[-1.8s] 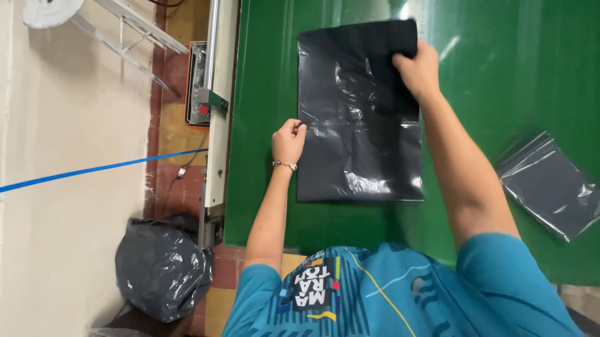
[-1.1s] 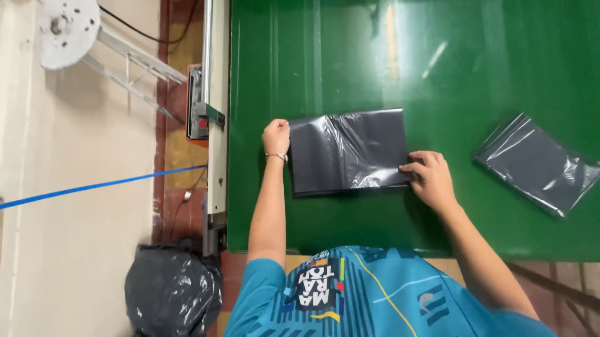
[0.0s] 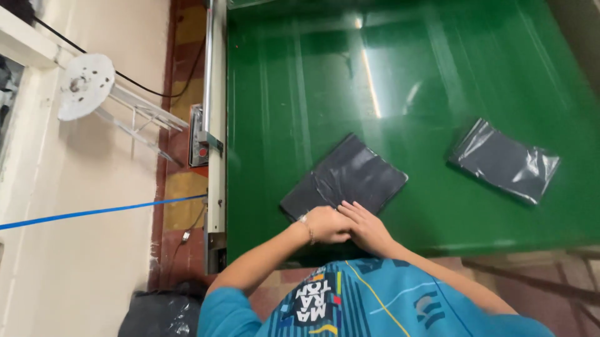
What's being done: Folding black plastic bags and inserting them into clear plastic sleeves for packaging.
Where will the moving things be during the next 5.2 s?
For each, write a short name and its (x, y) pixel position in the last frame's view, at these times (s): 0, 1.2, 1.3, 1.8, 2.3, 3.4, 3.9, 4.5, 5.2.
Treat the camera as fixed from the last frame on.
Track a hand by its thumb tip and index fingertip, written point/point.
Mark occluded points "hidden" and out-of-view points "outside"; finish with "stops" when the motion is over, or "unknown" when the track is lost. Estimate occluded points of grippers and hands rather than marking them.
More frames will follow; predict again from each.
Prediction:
black plastic bag: (345, 182) (403, 197) (433, 196) (504, 161) (496, 165) outside outside outside outside
clear plastic sleeve: hidden hidden hidden hidden hidden outside outside outside (469, 142)
left hand: (350, 235)/(344, 228) (386, 188)/(375, 183) (415, 190)/(403, 184) (480, 138)/(464, 134) (479, 142)/(457, 130) outside outside outside (432, 117)/(434, 116)
right hand: (344, 232)/(337, 215) (409, 209)/(416, 203) (439, 207)/(446, 201) (535, 172)/(553, 171) (527, 177)/(554, 168) outside outside outside outside

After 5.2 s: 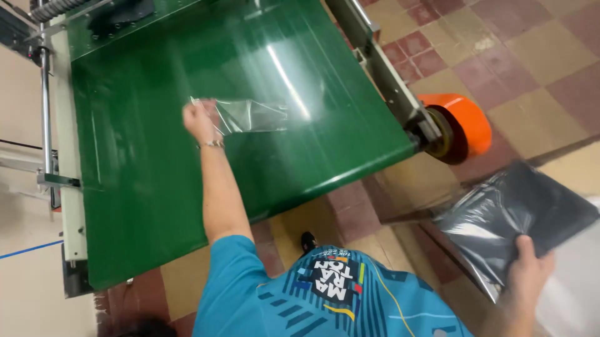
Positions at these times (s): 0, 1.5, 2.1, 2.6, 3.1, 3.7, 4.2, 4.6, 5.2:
black plastic bag: (514, 223) (291, 183) (286, 182) (266, 186) (274, 175) (276, 178) (275, 174) (290, 175) outside
clear plastic sleeve: (244, 116) (250, 118) (251, 116) (257, 117) (262, 119) (264, 134) (271, 161) (285, 178) outside
left hand: (207, 105)/(206, 104) (272, 147)/(269, 146) (281, 150)/(282, 138) (285, 152)/(286, 148) (244, 160)/(240, 161) (248, 186)/(245, 183) (241, 191)/(239, 188) (262, 182)/(255, 180) (403, 333)/(406, 335)
right hand: (520, 236)/(535, 229) (300, 181)/(305, 178) (295, 179)/(301, 171) (273, 172)/(281, 163) (294, 147)/(298, 151) (298, 175)/(303, 177) (317, 177)/(317, 184) (286, 192)/(317, 172) outside

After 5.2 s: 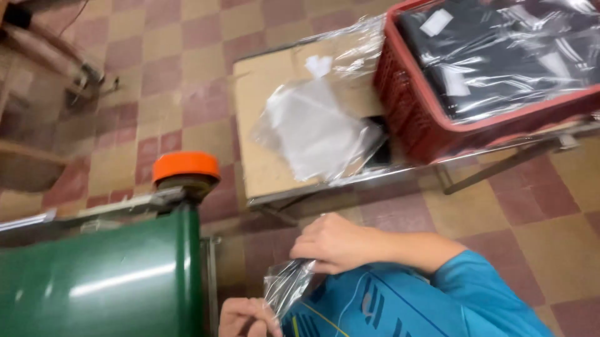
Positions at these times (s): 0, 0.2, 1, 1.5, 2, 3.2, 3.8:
black plastic bag: (300, 271) (407, 203) (457, 136) outside (593, 46) hidden hidden
clear plastic sleeve: (289, 283) (391, 214) (473, 134) outside outside hidden hidden
black smartphone: (376, 141) (376, 141) (376, 141) (376, 141) (376, 141) (378, 133) (351, 183)
left hand: (260, 313)/(258, 314) (302, 242)/(309, 242) (418, 150)/(406, 133) (426, 167)/(418, 150) (368, 204)/(366, 197) (347, 181)/(338, 172) (344, 198)/(349, 188)
right hand: (302, 267)/(297, 258) (415, 208)/(399, 200) (507, 188)/(501, 148) outside outside (364, 147)/(391, 125) (348, 206)/(366, 167)

